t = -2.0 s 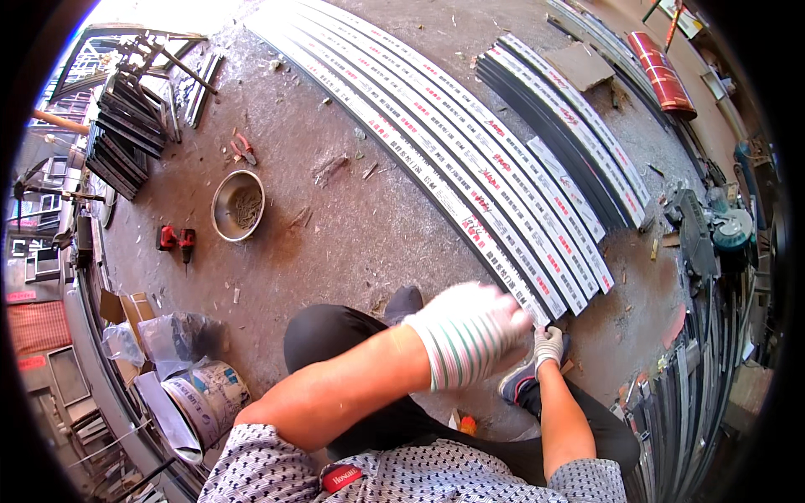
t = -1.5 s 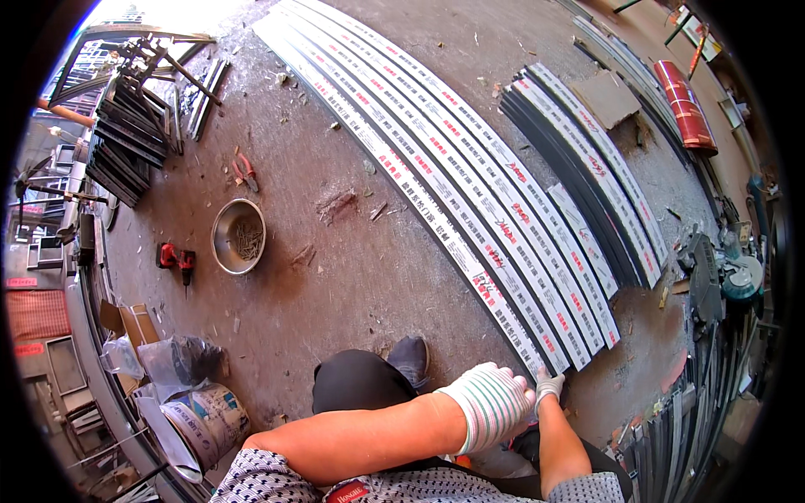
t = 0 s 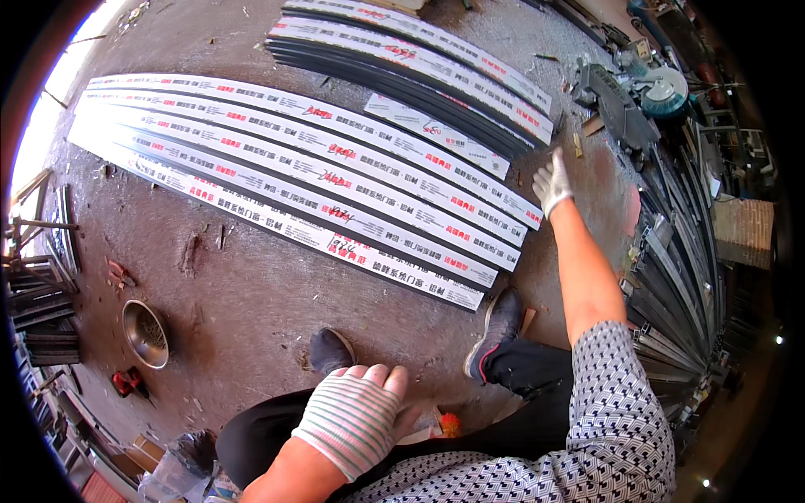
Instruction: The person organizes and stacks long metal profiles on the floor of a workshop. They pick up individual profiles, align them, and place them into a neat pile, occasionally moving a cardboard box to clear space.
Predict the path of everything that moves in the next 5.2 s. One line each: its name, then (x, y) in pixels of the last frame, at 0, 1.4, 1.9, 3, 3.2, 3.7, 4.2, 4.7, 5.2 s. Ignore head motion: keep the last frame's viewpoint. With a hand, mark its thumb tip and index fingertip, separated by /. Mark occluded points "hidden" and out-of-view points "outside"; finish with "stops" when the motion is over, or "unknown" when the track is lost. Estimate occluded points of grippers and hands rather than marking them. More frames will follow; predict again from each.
short bundle of black profiles with white film: (418, 65) (414, 62) (411, 65) (343, 129) (348, 127) (367, 170) (367, 188) (342, 208) (239, 282)
left hand: (412, 410)/(393, 385) (412, 414)/(393, 393) (418, 420)/(400, 394) (361, 394)/(344, 356) (331, 358)/(327, 322) (328, 194)/(328, 209) (367, 208)/(379, 213) (346, 250)/(358, 231) (243, 307)/(258, 284)
right hand: (555, 145)/(544, 165) (542, 109)/(528, 117) (547, 98)/(535, 102) (398, 229)/(406, 223) (398, 230)/(407, 224) (416, 313)/(422, 293) (410, 347)/(413, 318) (406, 369)/(403, 345) (345, 359)/(345, 311)

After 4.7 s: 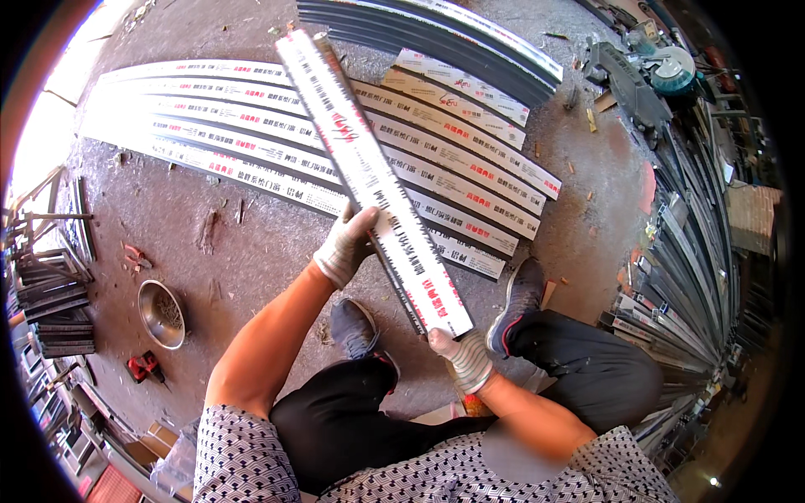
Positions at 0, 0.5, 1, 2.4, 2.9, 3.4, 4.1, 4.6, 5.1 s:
short bundle of black profiles with white film: (365, 176) (263, 252) (261, 260) (257, 258) (241, 260) (241, 263) (248, 251) (253, 253) (255, 259)
left hand: (371, 211)/(382, 196) (265, 275)/(279, 255) (276, 263)/(279, 264) (279, 265)/(279, 263) (287, 259)/(286, 259) (276, 261)/(273, 263) (268, 251)/(263, 258) (258, 256)/(268, 261) (259, 259)/(268, 269)
right hand: (430, 335)/(427, 312) (368, 326)/(368, 280) (364, 313)/(363, 277) (367, 315)/(366, 275) (370, 312)/(372, 269) (367, 326)/(368, 287) (361, 308)/(372, 271) (559, 107)/(550, 120) (567, 69)/(550, 81)

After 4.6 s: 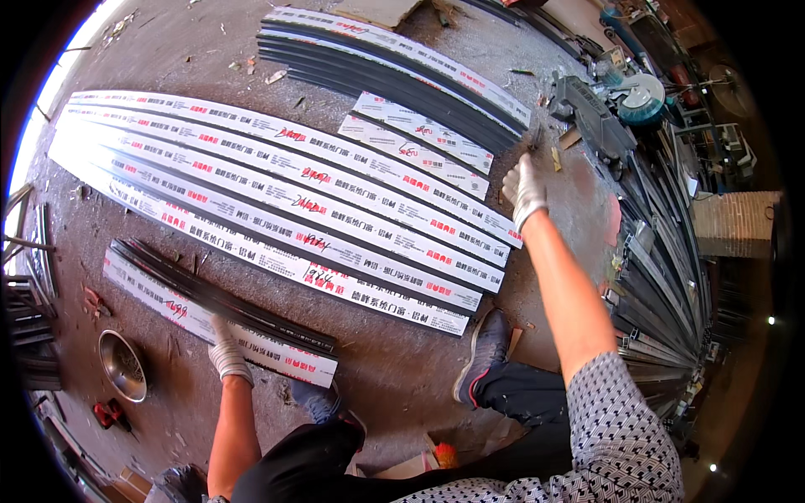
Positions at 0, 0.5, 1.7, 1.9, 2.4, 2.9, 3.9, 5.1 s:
bundle of black profiles with white film: (409, 53) (403, 51) (402, 52) (403, 51) (391, 87) (338, 132) (299, 145) (207, 236)
left hand: (214, 315)/(224, 318) (215, 318)/(225, 326) (216, 319)/(225, 325) (216, 319)/(223, 323) (219, 316)/(225, 322) (210, 315)/(180, 314) (303, 214)/(320, 208) (239, 314)/(254, 290)
right hand: (524, 151)/(514, 165) (533, 109)/(514, 122) (526, 107)/(513, 122) (529, 105)/(518, 119) (501, 157)/(484, 169) (394, 244)/(393, 241) (318, 278)/(334, 260) (282, 367)/(311, 317)

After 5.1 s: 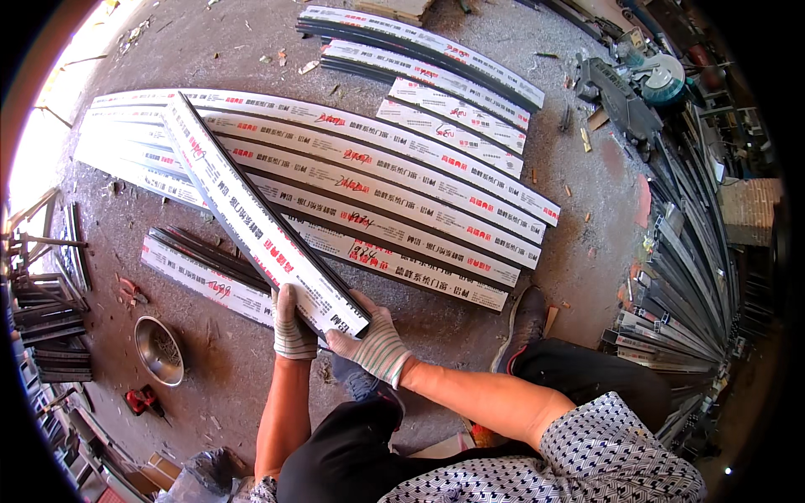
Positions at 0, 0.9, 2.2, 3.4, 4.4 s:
bundle of black profiles with white film: (252, 216) (269, 199) stops
left hand: (286, 288)/(300, 266) (324, 260)/(317, 251) (279, 281)/(256, 264) (293, 296)/(288, 289) (292, 297)/(288, 290)
right hand: (327, 341)/(356, 293) (366, 300)/(371, 269) (537, 285)/(536, 285) (517, 320)/(535, 311) (516, 320)/(536, 311)

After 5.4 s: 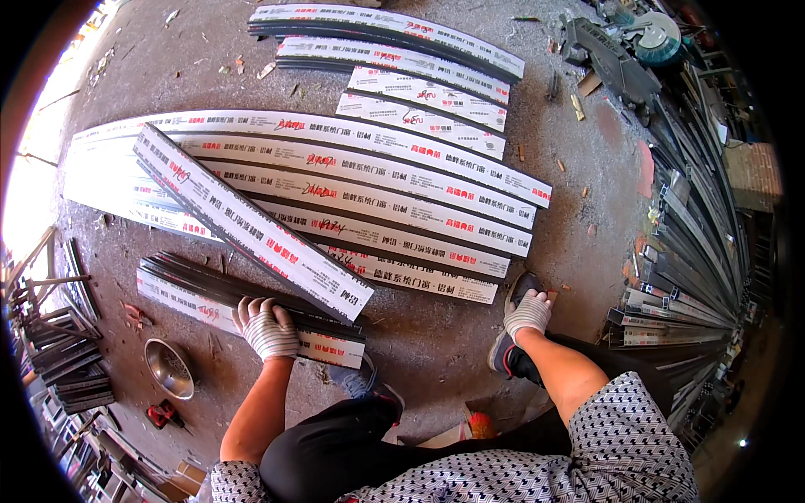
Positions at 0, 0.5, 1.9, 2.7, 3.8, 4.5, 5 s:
right hand: (512, 306)/(533, 296) (512, 306)/(532, 296) (514, 305)/(533, 296) (521, 294)/(539, 291) (485, 134)/(493, 142) stops

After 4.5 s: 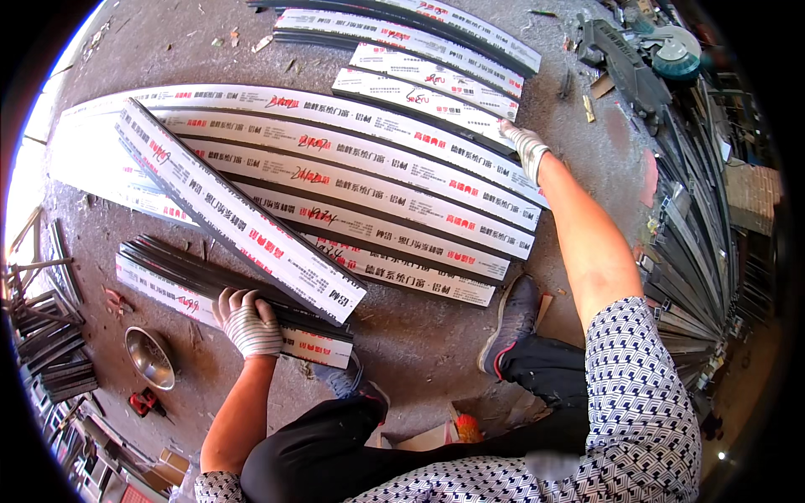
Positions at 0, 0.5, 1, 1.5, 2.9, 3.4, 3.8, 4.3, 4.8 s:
bundle of black profiles with white film: (413, 11) (413, 11) (413, 11) (413, 11) (413, 11) (412, 1) outside outside outside
right hand: (496, 119)/(493, 128) (495, 122)/(496, 131) (501, 112)/(494, 120) (502, 117)/(497, 121) (526, 96)/(528, 113) (536, 58)/(520, 67) (533, 53)/(522, 67) (538, 36)/(531, 48) (548, 17)/(543, 31)

